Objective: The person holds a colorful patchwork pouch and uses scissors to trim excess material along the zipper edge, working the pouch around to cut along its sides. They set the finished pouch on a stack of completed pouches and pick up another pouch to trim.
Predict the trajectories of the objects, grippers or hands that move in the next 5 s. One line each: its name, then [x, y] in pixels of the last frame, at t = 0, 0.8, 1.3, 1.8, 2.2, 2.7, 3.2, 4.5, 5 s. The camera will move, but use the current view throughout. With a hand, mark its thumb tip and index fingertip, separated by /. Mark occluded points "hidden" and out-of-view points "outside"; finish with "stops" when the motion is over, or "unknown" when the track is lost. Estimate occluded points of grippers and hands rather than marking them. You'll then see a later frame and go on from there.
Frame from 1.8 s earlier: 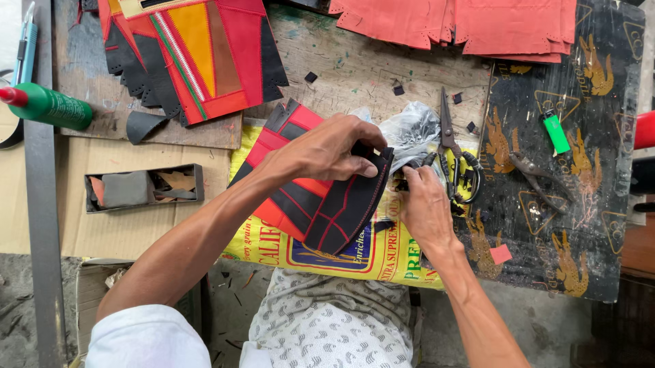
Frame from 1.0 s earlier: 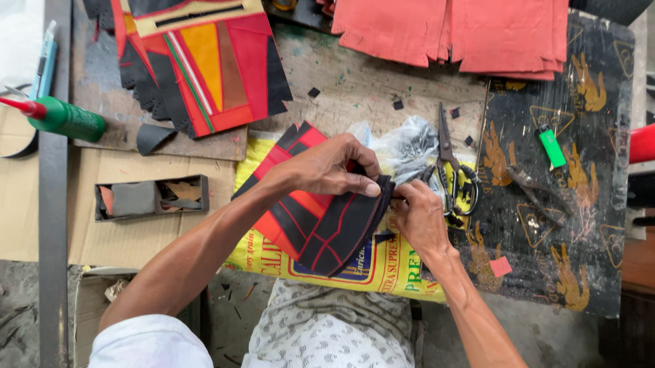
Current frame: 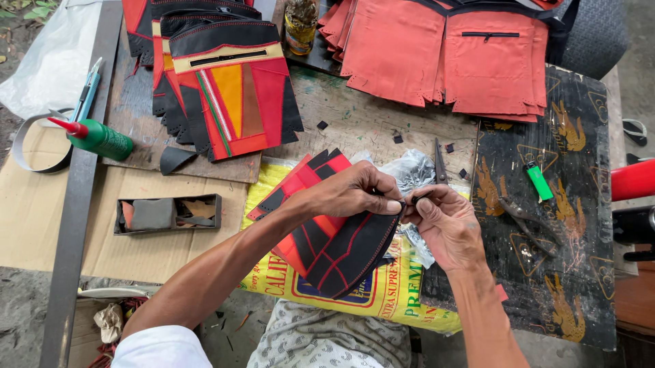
patchwork leather pouch with green stripe: [330, 233] [330, 235] [318, 215] [359, 206] [366, 209] [368, 228] [369, 231] [369, 236] [369, 236]
small black zipper slider: [408, 202] [403, 203] [333, 156] [360, 140] [378, 130] [386, 158] [394, 164] [391, 184] [392, 185]
left hand: [398, 210]/[395, 213] [397, 208]/[400, 206] [313, 161]/[319, 158] [290, 74]/[302, 81] [373, 141]/[359, 148] [378, 169]/[364, 170] [385, 176]/[379, 176] [382, 186]/[390, 182] [383, 186]/[391, 181]
right hand: [426, 205]/[420, 196] [411, 206]/[409, 195] [404, 243]/[381, 215] [420, 154]/[427, 126] [399, 150]/[393, 143] [403, 182]/[416, 147] [409, 185]/[408, 146] [406, 187]/[403, 170] [406, 186]/[403, 170]

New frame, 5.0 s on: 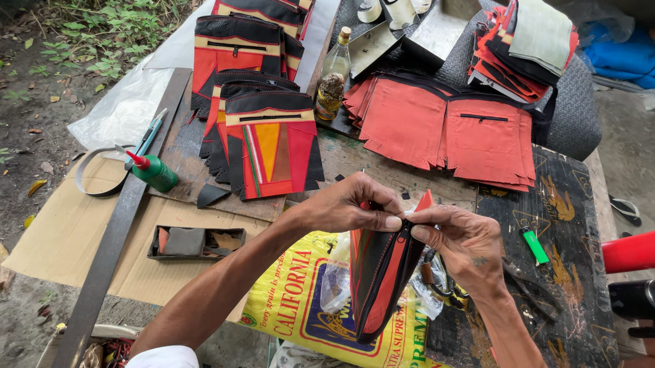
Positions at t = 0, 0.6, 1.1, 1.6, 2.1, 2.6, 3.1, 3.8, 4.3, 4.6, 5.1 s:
patchwork leather pouch with green stripe: [383, 274] [383, 275] [389, 275] [389, 280] [393, 276] [392, 260] [381, 203] [378, 214] [379, 262] [379, 254] [376, 204]
small black zipper slider: [404, 230] [407, 233] [414, 230] [414, 231] [423, 218] [424, 225] hidden hidden hidden hidden hidden
left hand: [398, 228]/[404, 226] [402, 227]/[405, 224] [413, 215]/[412, 219] [411, 216]/[410, 223] [415, 207]/[415, 215] [416, 189]/[414, 201] [395, 130]/[395, 142] [389, 141]/[389, 153] [400, 195]/[388, 202] [402, 186]/[387, 199] [380, 119]/[382, 134]
right hand: [416, 232]/[414, 218] [418, 233]/[416, 219] [424, 219]/[423, 218] [424, 224]/[427, 219] [424, 253]/[437, 212] [433, 216]/[436, 219] [408, 225]/[407, 227] [397, 278]/[398, 269] [391, 340]/[393, 336] [423, 276]/[430, 274] [396, 256]/[398, 254]

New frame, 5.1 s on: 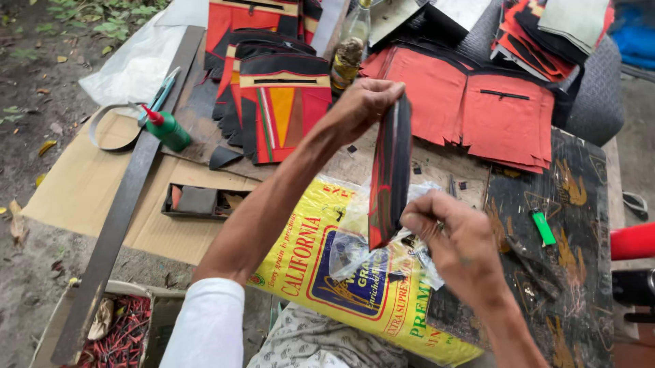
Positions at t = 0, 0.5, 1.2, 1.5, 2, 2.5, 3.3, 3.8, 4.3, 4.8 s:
patchwork leather pouch with green stripe: [390, 172] [386, 178] [401, 172] [385, 170] [377, 198] [384, 219] [395, 224] [401, 226] [387, 242] [387, 236]
left hand: [400, 85]/[400, 102] [403, 93]/[406, 106] [387, 124]/[395, 135] [408, 139]/[416, 151] [419, 160]/[419, 166] [418, 173]/[413, 187] [413, 192]/[411, 197] [419, 195]/[417, 196] [430, 216]/[435, 220] [435, 213]/[437, 216]
right hand: [408, 222]/[410, 220] [399, 196]/[403, 196] [418, 176]/[435, 152] [406, 182]/[440, 147] [425, 180]/[432, 160] [432, 186]/[431, 177] [425, 207]/[427, 198] [436, 207]/[442, 197] [451, 220]/[443, 214] [452, 200]/[450, 198]

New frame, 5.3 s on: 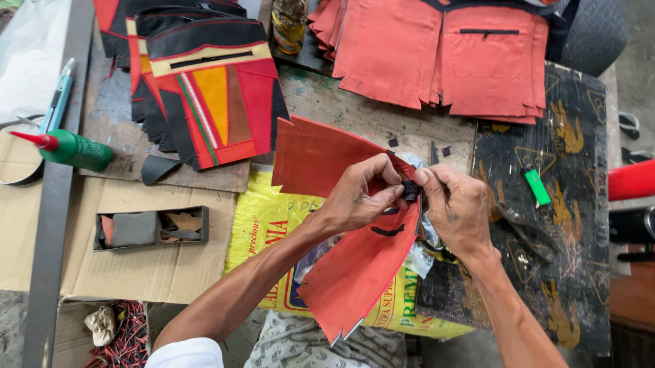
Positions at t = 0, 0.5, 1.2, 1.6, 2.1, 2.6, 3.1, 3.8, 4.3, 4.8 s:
patchwork leather pouch with green stripe: [363, 223] [353, 212] [340, 188] [340, 189] [344, 198] [379, 211] [365, 213] [381, 225] [379, 243] [379, 248]
left hand: [401, 188]/[397, 187] [396, 182]/[398, 175] [400, 169]/[401, 163] [399, 178]/[405, 166] [389, 164]/[405, 183] [399, 215]/[400, 195] [387, 230]/[381, 221] [388, 201]/[387, 192] [387, 211]/[379, 204] [388, 220]/[379, 211]
right hand: [421, 171]/[422, 181] [415, 165]/[419, 179] [407, 177]/[413, 156] [406, 175]/[411, 158] [419, 167]/[422, 157] [425, 190]/[430, 179] [424, 213]/[434, 194] [441, 202]/[446, 190] [440, 212]/[446, 205] [440, 216]/[442, 209]

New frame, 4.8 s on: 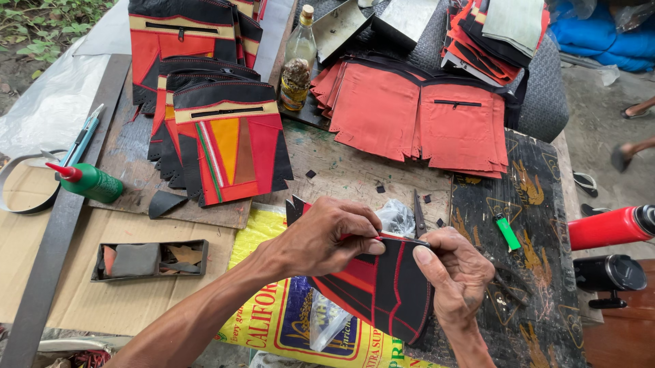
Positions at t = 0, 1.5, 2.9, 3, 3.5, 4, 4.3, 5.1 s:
patchwork leather pouch with green stripe: [370, 280] [345, 218] [362, 218] [354, 250] [359, 253] [314, 212] [227, 154] [217, 155]
left hand: [379, 252]/[371, 244] [305, 155]/[310, 153] [319, 148]/[327, 153] [329, 189]/[340, 153] [363, 215]/[364, 199] [281, 185]/[282, 168] [218, 124]/[191, 85] [357, 84]/[324, 76]
right hand: [423, 252]/[425, 246] [399, 186]/[403, 185] [415, 184]/[409, 173] [385, 204]/[389, 196] [421, 198]/[394, 192] [391, 188]/[384, 182] [379, 184]/[383, 167] [399, 114]/[401, 112]

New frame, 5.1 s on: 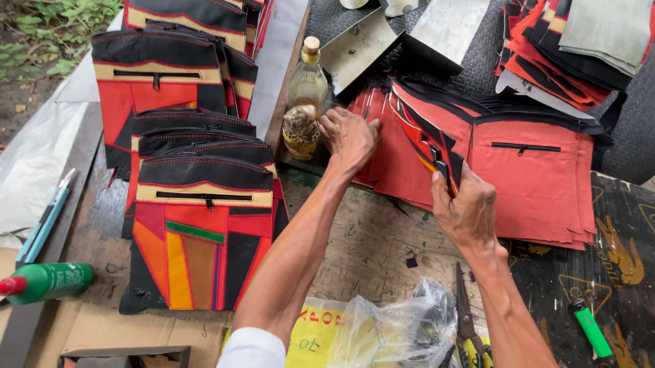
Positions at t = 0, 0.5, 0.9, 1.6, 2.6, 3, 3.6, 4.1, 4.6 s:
red and black patchwork pouch with red lining: [476, 164] [484, 185] [471, 226] [411, 335] [372, 313] [371, 313] [364, 347] [351, 353] [351, 325]
stack of red-lined pouch panels: [469, 169] [476, 187] [484, 183] stops
left hand: [383, 118]/[342, 109] [383, 202]/[360, 187] [372, 199]/[368, 185] [338, 314]/[321, 251] [367, 276]/[359, 244] [372, 284]/[358, 259] [329, 269]/[330, 252] [308, 257]/[318, 240] [306, 269]/[303, 257]
right hand: [439, 172]/[441, 168] [444, 261]/[430, 221] [436, 307]/[418, 279] outside [448, 307]/[432, 287] [441, 313]/[432, 294] outside/[467, 351] outside/[450, 338] [430, 358]/[441, 338]

